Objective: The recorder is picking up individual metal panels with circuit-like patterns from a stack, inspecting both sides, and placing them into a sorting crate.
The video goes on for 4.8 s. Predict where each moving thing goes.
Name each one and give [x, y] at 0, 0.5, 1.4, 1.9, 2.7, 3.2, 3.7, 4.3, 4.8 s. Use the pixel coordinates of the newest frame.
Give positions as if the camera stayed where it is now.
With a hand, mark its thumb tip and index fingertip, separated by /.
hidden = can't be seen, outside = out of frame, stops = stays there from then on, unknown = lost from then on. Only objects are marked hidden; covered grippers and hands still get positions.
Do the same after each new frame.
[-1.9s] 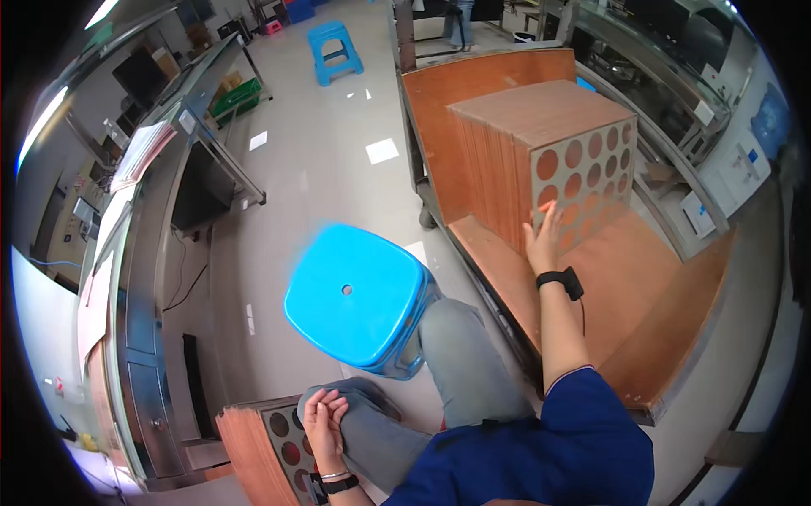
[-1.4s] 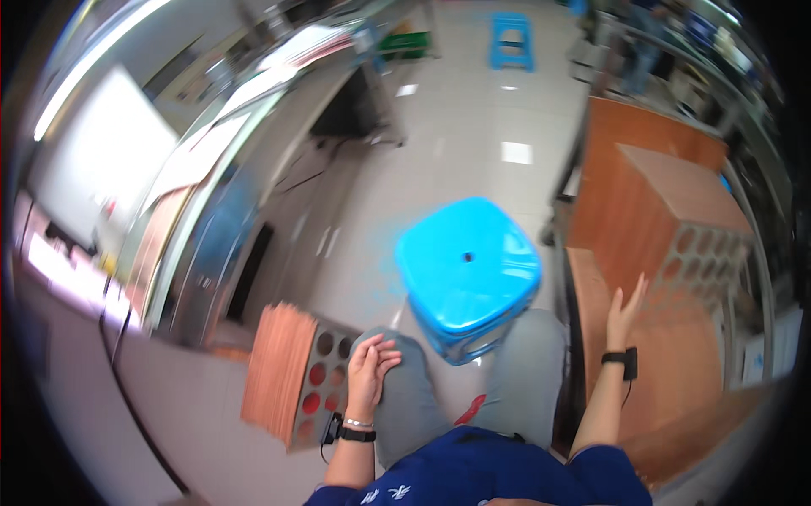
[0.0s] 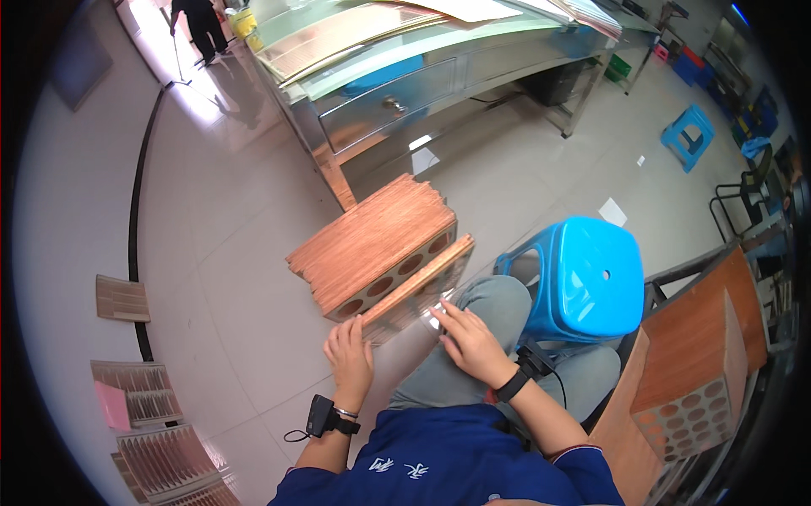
small stack of copper-patterned panels: [418, 291] [411, 329] [409, 313] [426, 319] [439, 310] [454, 305] [459, 308] [495, 312] [596, 357]
left hand: [366, 346]/[355, 316] [332, 363]/[336, 355] [390, 344]/[388, 332] [388, 338]/[398, 335] [390, 327]/[402, 329] [412, 315]/[424, 318] [417, 316]/[430, 318] [409, 326]/[421, 325] [428, 296]/[445, 292]
right hand: [446, 339]/[436, 309] [424, 341]/[404, 323] [429, 331]/[416, 319] [436, 339]/[421, 330] [421, 330]/[413, 329] [420, 335]/[419, 336] [427, 339]/[427, 338] [463, 350]/[467, 347] [544, 363]/[548, 359]

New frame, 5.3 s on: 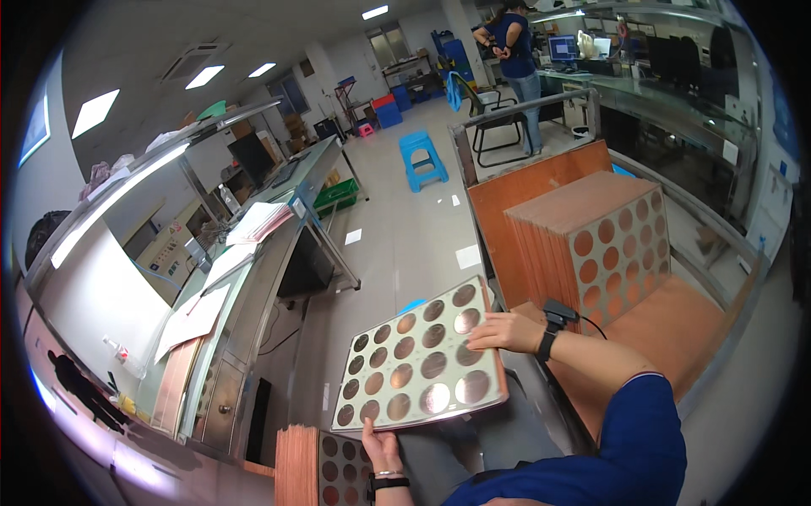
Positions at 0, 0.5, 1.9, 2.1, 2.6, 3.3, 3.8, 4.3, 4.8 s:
small stack of copper-patterned panels: [418, 357] [437, 368] [430, 372] [431, 372] hidden hidden hidden [353, 339] [353, 339]
green panel with copper circles: [418, 354] [433, 350] [422, 353] [422, 351] [414, 354] [423, 362] [402, 371] [399, 361] [418, 378]
left hand: [366, 418]/[371, 407] [395, 434]/[411, 436] [349, 436]/[353, 436] [349, 436]/[352, 435] [339, 440]/[343, 431] [343, 449]/[346, 438] [319, 431]/[328, 431] [290, 403]/[295, 387] [331, 419]/[340, 406]
right hand: [488, 346]/[472, 347] [510, 347]/[500, 338] [514, 360]/[509, 343] [513, 361]/[508, 344] [528, 351]/[526, 333] [553, 328]/[549, 326] [541, 332]/[529, 327] [545, 282]/[521, 282] [543, 315]/[531, 308]

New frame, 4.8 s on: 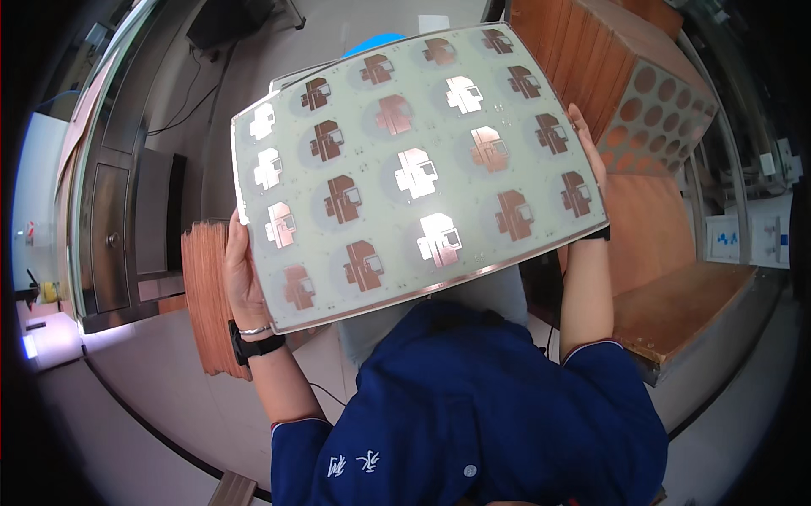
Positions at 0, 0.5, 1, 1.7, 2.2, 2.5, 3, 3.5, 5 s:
small stack of copper-patterned panels: [281, 83] [281, 83] [281, 83] [403, 132] [409, 134] [409, 134] [404, 134] [404, 133] [383, 128]
green panel with copper circles: [412, 171] [424, 164] [400, 172] [671, 60] [715, 229] [684, 202] [673, 128] stops
green panel with copper circles: hidden [299, 57] [299, 57] [426, 121] [435, 122] [442, 119] [432, 119] [425, 120] [386, 115]
left hand: [240, 223]/[254, 195] [254, 235]/[258, 214] [242, 237]/[246, 215] [261, 217]/[261, 200] [283, 218]/[279, 199] [279, 217]/[275, 200] [274, 220]/[268, 203] [283, 228]/[275, 216] [246, 187]/[254, 185]
right hand: [583, 131]/[570, 112] [574, 144]/[561, 123] [546, 160]/[530, 162] [686, 207]/[680, 179] [662, 216]/[656, 208] [632, 202]/[619, 203] [582, 149]/[596, 133] [511, 165]/[516, 141] [504, 174]/[508, 144]

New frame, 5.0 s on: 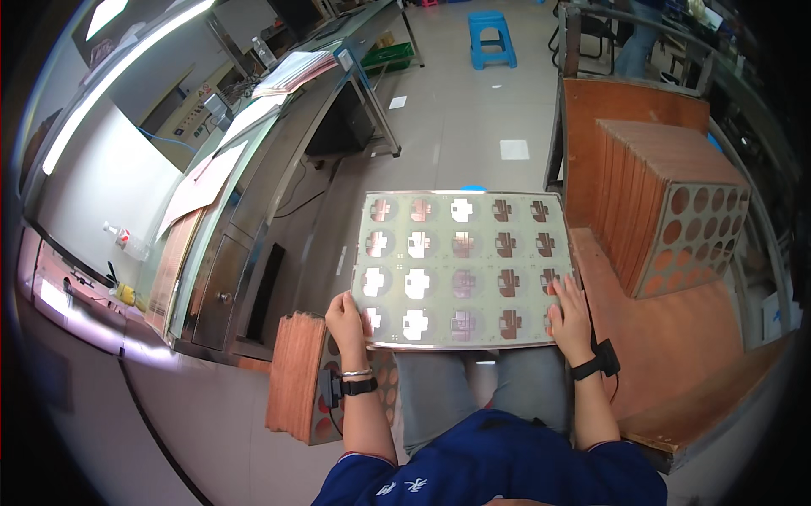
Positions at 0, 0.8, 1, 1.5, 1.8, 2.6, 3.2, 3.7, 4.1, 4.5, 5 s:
small stack of copper-patterned panels: [461, 268] [540, 342] stops
green panel with copper circles: [461, 266] [452, 269] [463, 322] [443, 316] [430, 281] [436, 273] [443, 273] [453, 334] [467, 276] [450, 251] [414, 234]
left hand: [347, 296]/[354, 296] [318, 319]/[321, 313] [323, 320]/[322, 311] [321, 325]/[331, 301] [333, 318]/[352, 295] [360, 308]/[365, 293] [354, 308]/[360, 293] [336, 311]/[330, 306] [369, 306]/[380, 279] [368, 307]/[364, 282] [348, 311]/[339, 286]
right hand: [556, 307]/[560, 281] [631, 265]/[626, 251] [641, 268]/[638, 254] [608, 268]/[586, 254] [577, 280]/[565, 281] [606, 284]/[593, 266] [586, 243]/[572, 231] [621, 243]/[615, 222] [598, 233]/[579, 222] [596, 307]/[575, 291] [529, 367]/[514, 340]

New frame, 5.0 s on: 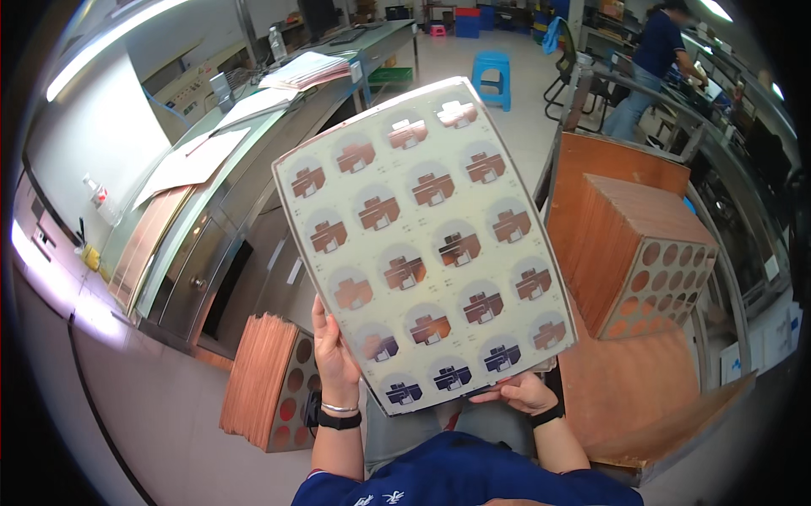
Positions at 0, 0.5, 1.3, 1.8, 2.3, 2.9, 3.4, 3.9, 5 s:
small stack of copper-patterned panels: [547, 363] [547, 363] [459, 294] [462, 296] [444, 299] [435, 296] hidden hidden [525, 248]
green panel with copper circles: [424, 247] [496, 238] [672, 367] [667, 313] [654, 288] stops
green panel with copper circles: [452, 274] [452, 274] [458, 295] [459, 297] [445, 299] [435, 293] [437, 285] [447, 293] [438, 292]
left hand: [330, 316]/[324, 290] [334, 312]/[339, 286] [335, 339]/[341, 329] [343, 338]/[347, 327] [305, 337]/[306, 329] [317, 333]/[320, 327] [305, 335]/[312, 321] [305, 323]/[315, 302] [349, 329]/[357, 313]
right hand: [502, 388]/[488, 362] [503, 368]/[499, 347] [631, 371]/[629, 366] [613, 326]/[630, 322] [527, 327]/[534, 308] [523, 332]/[532, 311] [564, 316]/[564, 301] [569, 318]/[555, 306] [569, 327]/[557, 318]

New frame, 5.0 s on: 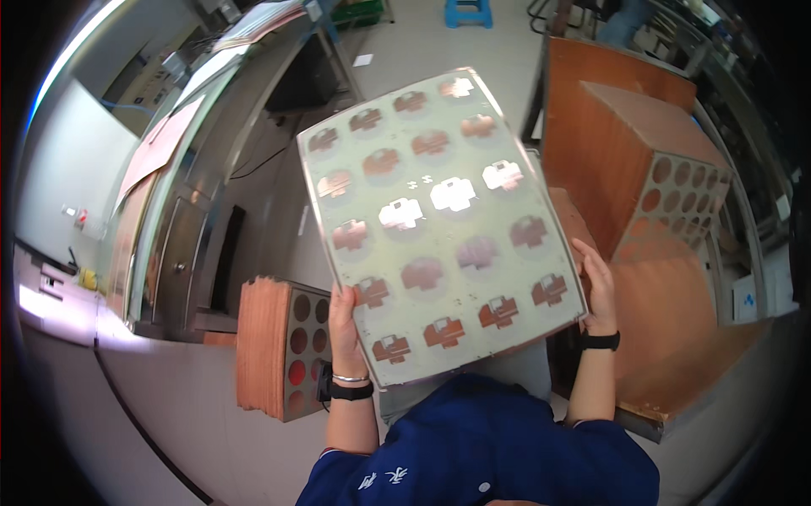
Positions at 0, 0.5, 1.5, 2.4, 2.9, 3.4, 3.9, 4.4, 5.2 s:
small stack of copper-patterned panels: [535, 164] [535, 164] [535, 164] [535, 164] [535, 164] [510, 187] [484, 209] [459, 231] [453, 231]
green panel with copper circles: [437, 228] [448, 218] [470, 240] [403, 211] [394, 194] [401, 192] [437, 179] [704, 216] [680, 234]
left hand: [345, 287]/[352, 266] [348, 301]/[355, 276] [337, 265]/[346, 239] [315, 286]/[307, 257] [320, 293]/[308, 264] unknown
right hand: [588, 255]/[573, 244] [580, 224]/[563, 221] [569, 208]/[559, 191] [533, 302]/[519, 276] [531, 305]/[518, 283] [527, 313]/[511, 286] [519, 314]/[511, 287] [676, 291]/[682, 273] [628, 251]/[645, 242]

